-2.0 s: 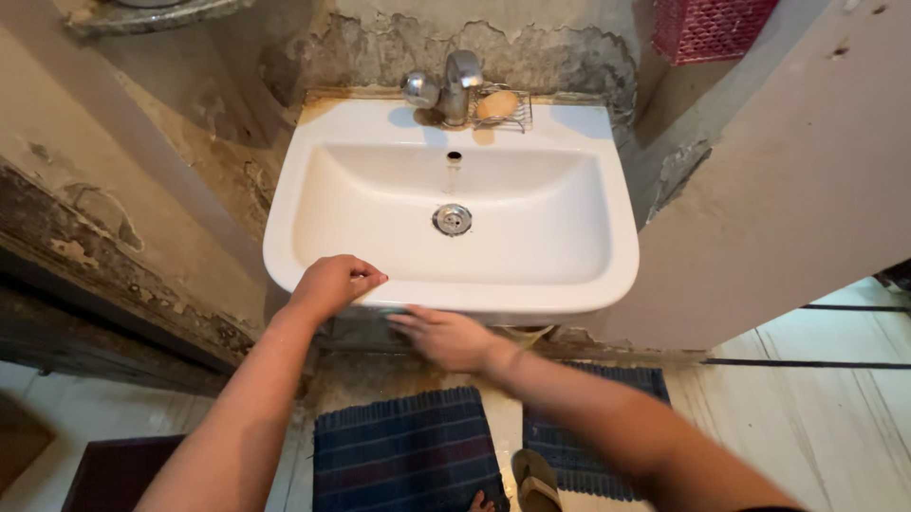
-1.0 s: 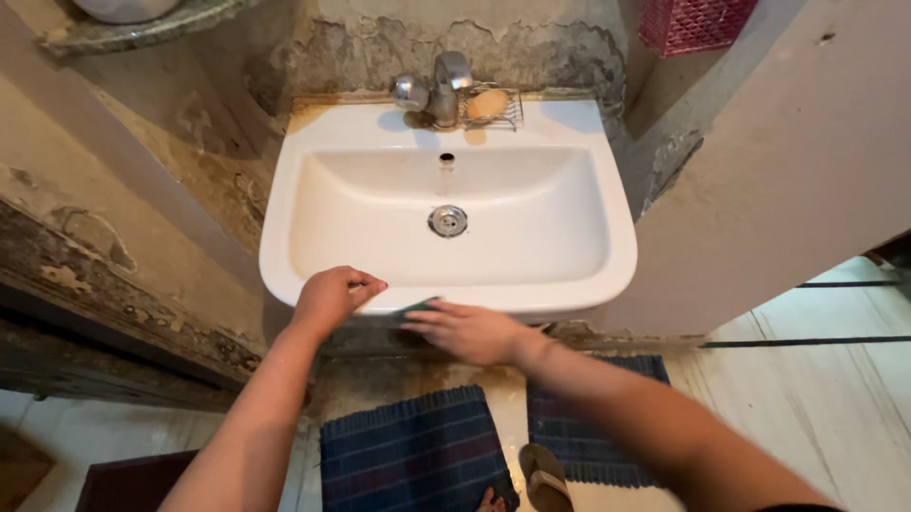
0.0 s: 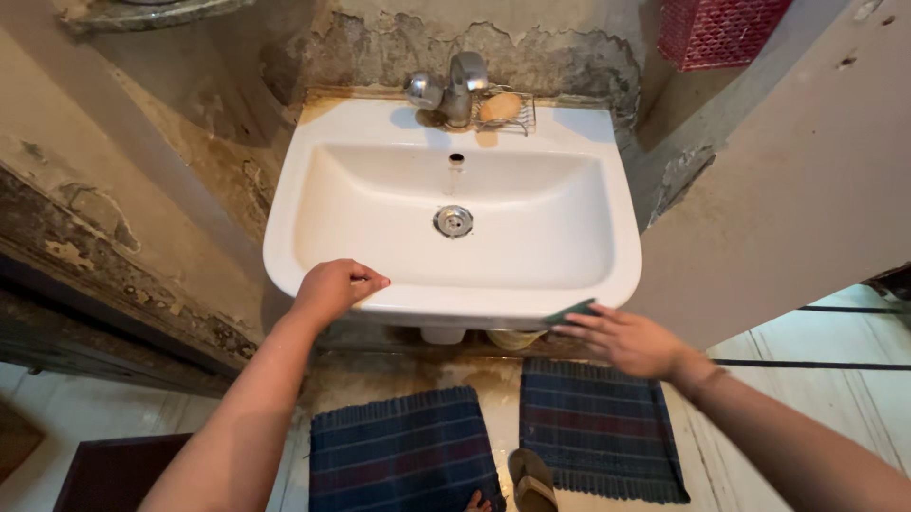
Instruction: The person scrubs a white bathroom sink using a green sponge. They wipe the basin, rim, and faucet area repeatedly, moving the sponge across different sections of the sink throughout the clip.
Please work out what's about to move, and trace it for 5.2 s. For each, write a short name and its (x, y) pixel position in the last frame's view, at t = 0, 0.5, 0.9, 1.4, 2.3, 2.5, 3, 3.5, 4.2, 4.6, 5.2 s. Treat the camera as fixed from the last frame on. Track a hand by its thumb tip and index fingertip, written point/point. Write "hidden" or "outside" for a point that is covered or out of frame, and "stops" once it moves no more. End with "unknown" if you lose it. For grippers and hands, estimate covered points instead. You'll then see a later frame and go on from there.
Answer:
green scouring sponge: (572, 313) (461, 297) (583, 288) (635, 273) (596, 213) (596, 225) (581, 206) (585, 177) (580, 219) (592, 192) (587, 165)
left hand: (386, 285)/(375, 283) (382, 284)/(368, 284) (403, 279)/(397, 277) (503, 274)/(496, 275) (607, 225)/(590, 187) (610, 226)/(593, 187) (611, 225)/(594, 184) (608, 229)/(591, 189) (607, 230)/(590, 189) (601, 233)/(583, 191) (543, 217)/(545, 189)
right hand: (594, 348)/(569, 330) (487, 332)/(452, 318) (593, 317)/(570, 292) (645, 310)/(639, 272) (598, 226)/(590, 219) (600, 234)/(591, 225) (585, 206)/(580, 208) (588, 184)/(582, 183) (583, 231)/(571, 227) (594, 202)/(587, 189) (599, 192)/(581, 162)

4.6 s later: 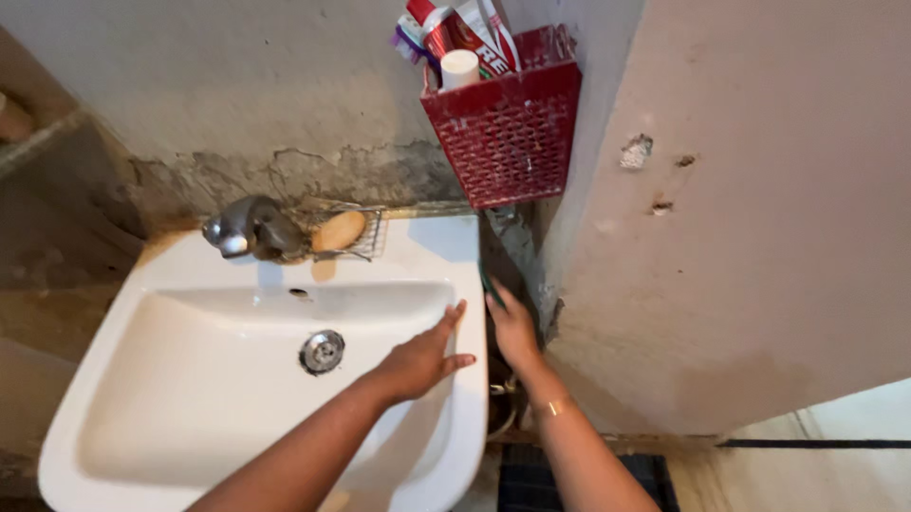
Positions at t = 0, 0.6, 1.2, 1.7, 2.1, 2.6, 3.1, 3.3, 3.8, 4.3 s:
green scouring sponge: (490, 286) (455, 271) (458, 283) (483, 390) (442, 450) (486, 349) (474, 289) (474, 361) (475, 343) (453, 318)
left hand: (471, 360)/(457, 300) (417, 335)/(424, 296) (411, 354)/(417, 327) (424, 349)/(431, 325) (439, 332)/(435, 305) (458, 337)/(443, 297) (452, 342)/(436, 302) (456, 341)/(437, 298) (452, 342)/(435, 301) (422, 319)/(427, 315)
right hand: (490, 300)/(486, 281) (472, 303)/(448, 268) (466, 311)/(448, 288) (498, 410)/(480, 383) (452, 504)/(427, 471) (481, 362)/(480, 343) (475, 300)/(467, 280) (476, 387)/(475, 357) (476, 363)/(470, 332) (465, 347)/(445, 322)

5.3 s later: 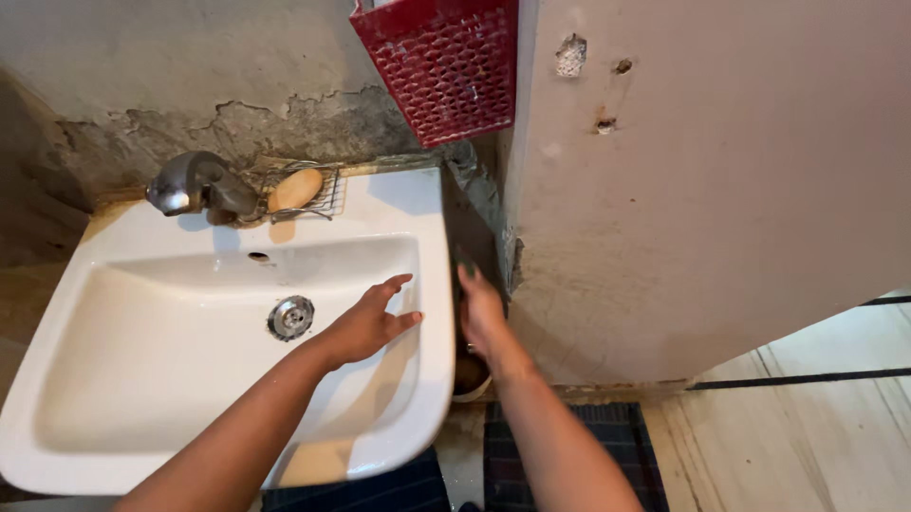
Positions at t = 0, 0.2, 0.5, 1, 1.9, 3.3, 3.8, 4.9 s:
green scouring sponge: (464, 265) (464, 384) (428, 302) (436, 336) (472, 322) (252, 266) (219, 291) (206, 252)
left hand: (419, 317)/(408, 277) (420, 321)/(409, 278) (407, 318)/(415, 287) (387, 309)/(388, 287) (385, 310)/(384, 290) (255, 278)/(257, 274) (210, 301)/(227, 297) (198, 267)/(221, 264)
right hand: (462, 266)/(458, 257) (462, 396)/(463, 363) (436, 337)/(431, 303) (443, 384)/(422, 342) (471, 347)/(479, 316) (372, 398)/(390, 357) (288, 367)/(308, 329) (222, 363)/(236, 333)

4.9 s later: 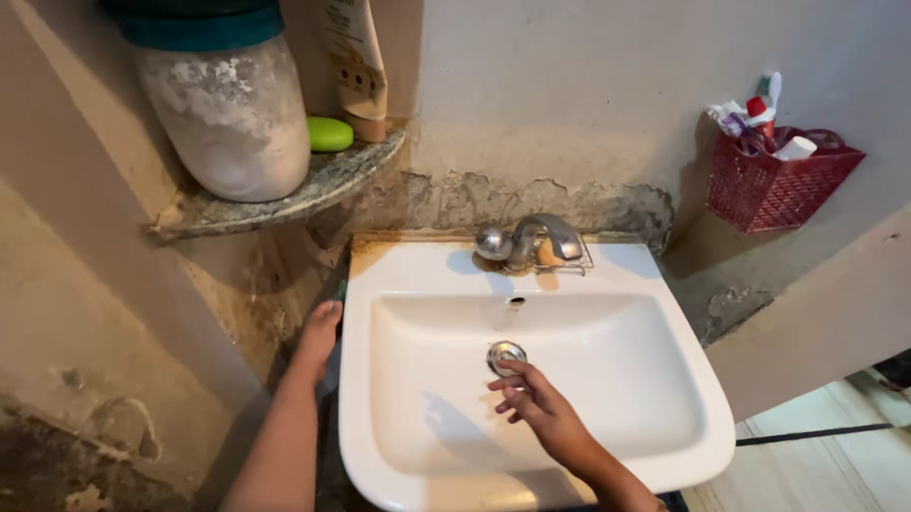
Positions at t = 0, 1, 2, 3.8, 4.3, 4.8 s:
green scouring sponge: (340, 294) (383, 474) (345, 456) (549, 482) (481, 495) (675, 461)
left hand: (337, 308)/(345, 308) (410, 493)/(398, 476) (361, 476)/(348, 460) (427, 474)/(425, 466) (434, 471)/(428, 463) (454, 476)/(444, 459)
right hand: (513, 391)/(500, 367) (613, 500)/(589, 458) outside/(594, 480) (585, 511)/(555, 496) outside (711, 491)/(672, 487)

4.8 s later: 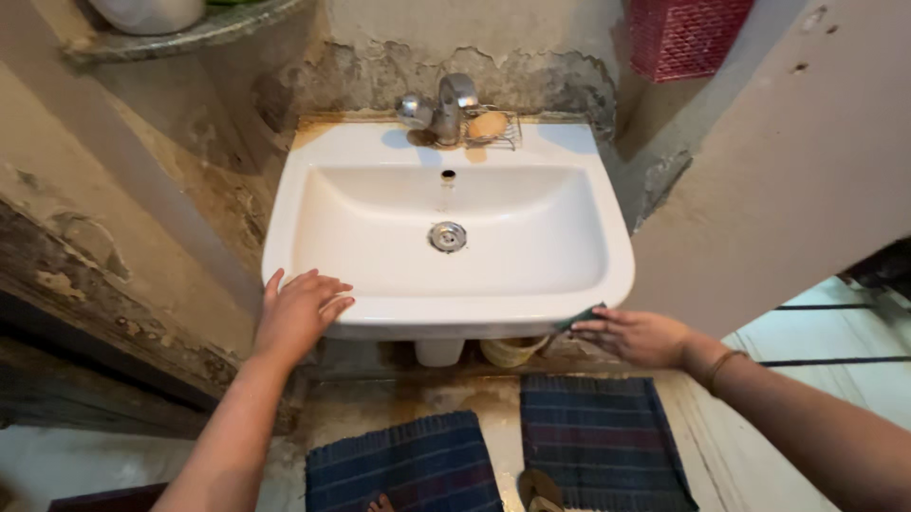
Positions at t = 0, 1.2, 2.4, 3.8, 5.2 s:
green scouring sponge: (581, 319) (344, 312) (606, 263) (266, 236) (312, 141)
left hand: (346, 299)/(344, 290) (329, 265)/(331, 268) (383, 277)/(376, 278) (238, 247)/(245, 240) (258, 198)/(263, 203)
right hand: (612, 344)/(575, 341) (378, 338)/(339, 322) (609, 291)/(603, 266) (284, 257)/(262, 235) (322, 159)/(310, 150)

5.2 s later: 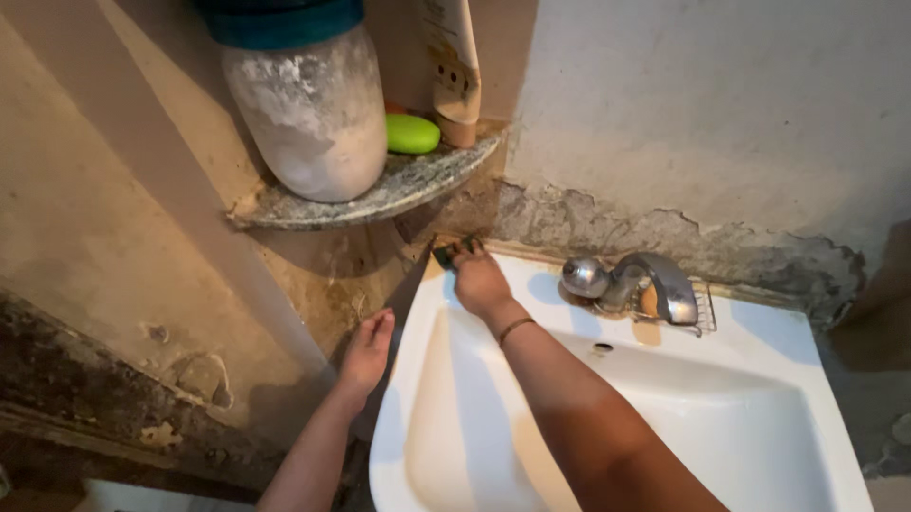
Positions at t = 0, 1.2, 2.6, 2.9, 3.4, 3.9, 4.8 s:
green scouring sponge: (451, 253) outside (732, 338) (774, 306) (782, 403) (457, 430) (602, 388)
left hand: (385, 317)/(385, 313) (418, 343)/(399, 324) (395, 335)/(374, 309) (401, 335)/(378, 312) (409, 329)/(386, 306) (409, 332)/(387, 310) (413, 337)/(389, 313)
right hand: (458, 277)/(446, 261) outside (752, 361)/(735, 333) (774, 336)/(759, 309) (792, 448)/(766, 416) (476, 454)/(450, 434) (611, 410)/(601, 408)

